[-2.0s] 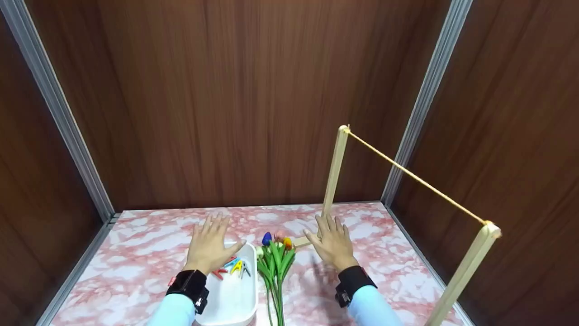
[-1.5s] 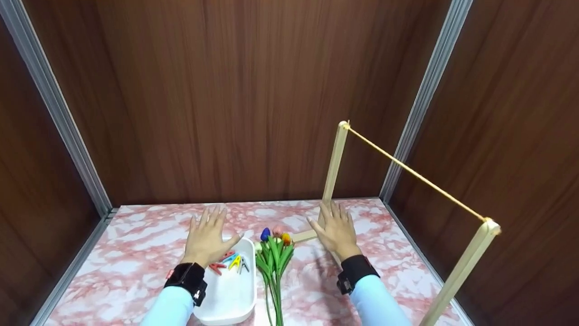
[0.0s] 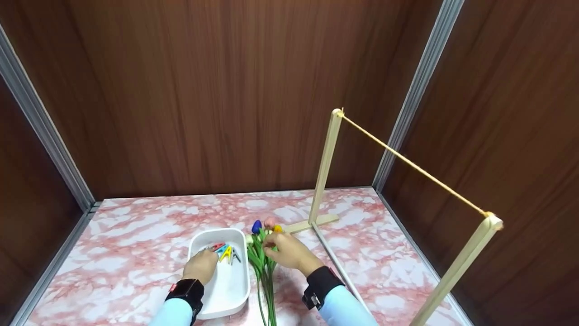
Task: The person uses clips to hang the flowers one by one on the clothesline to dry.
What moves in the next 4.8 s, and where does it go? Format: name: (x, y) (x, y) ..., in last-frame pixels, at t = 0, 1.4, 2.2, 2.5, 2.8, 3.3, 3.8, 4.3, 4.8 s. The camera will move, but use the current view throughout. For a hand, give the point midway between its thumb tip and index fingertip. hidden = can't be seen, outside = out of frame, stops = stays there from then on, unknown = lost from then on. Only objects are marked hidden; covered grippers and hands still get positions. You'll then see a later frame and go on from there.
red clothespin: hidden (244, 214) (256, 203) (256, 201) (258, 201) (251, 211) (252, 212) (247, 211) (255, 192)
white tulip: (258, 264) (258, 264) (258, 264) (258, 264) (258, 264) (258, 264) (259, 266) (263, 259) (273, 213)
right hand: (269, 246) (256, 223) (263, 209) (263, 208) (263, 208) (274, 252) (268, 277) (264, 254) (281, 205)

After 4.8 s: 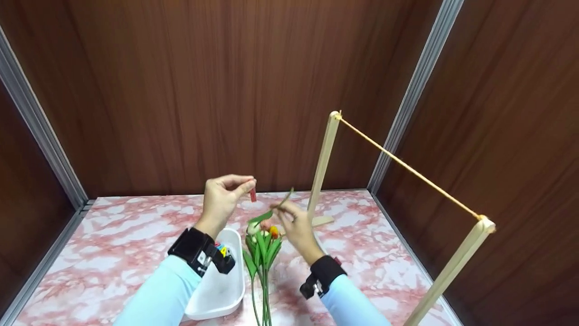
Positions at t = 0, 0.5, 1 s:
red clothespin: (252, 192) (283, 153) (315, 129)
white tulip: (270, 214) (309, 191) (328, 182)
left hand: (260, 178) (290, 139) (322, 118)
right hand: (277, 206) (311, 183) (329, 179)

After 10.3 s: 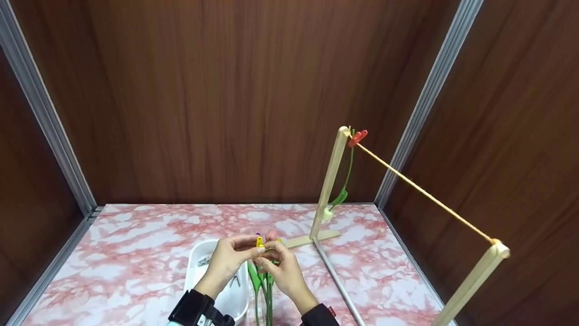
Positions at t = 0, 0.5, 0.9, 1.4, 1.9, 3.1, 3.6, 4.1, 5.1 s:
yellow clothespin: (260, 244) (259, 244) (258, 244) (256, 247) (253, 250) (252, 252) (255, 239) (278, 223) (371, 143)
pink tulip: (271, 263) (271, 263) (271, 263) (271, 263) (271, 263) (270, 269) (286, 245) (328, 226) (359, 211)
left hand: (267, 239) (267, 240) (266, 240) (264, 237) (260, 236) (259, 240) (261, 227) (285, 211) (382, 136)
right hand: (262, 251) (261, 250) (261, 250) (259, 251) (269, 248) (268, 284) (280, 246) (327, 207) (366, 188)

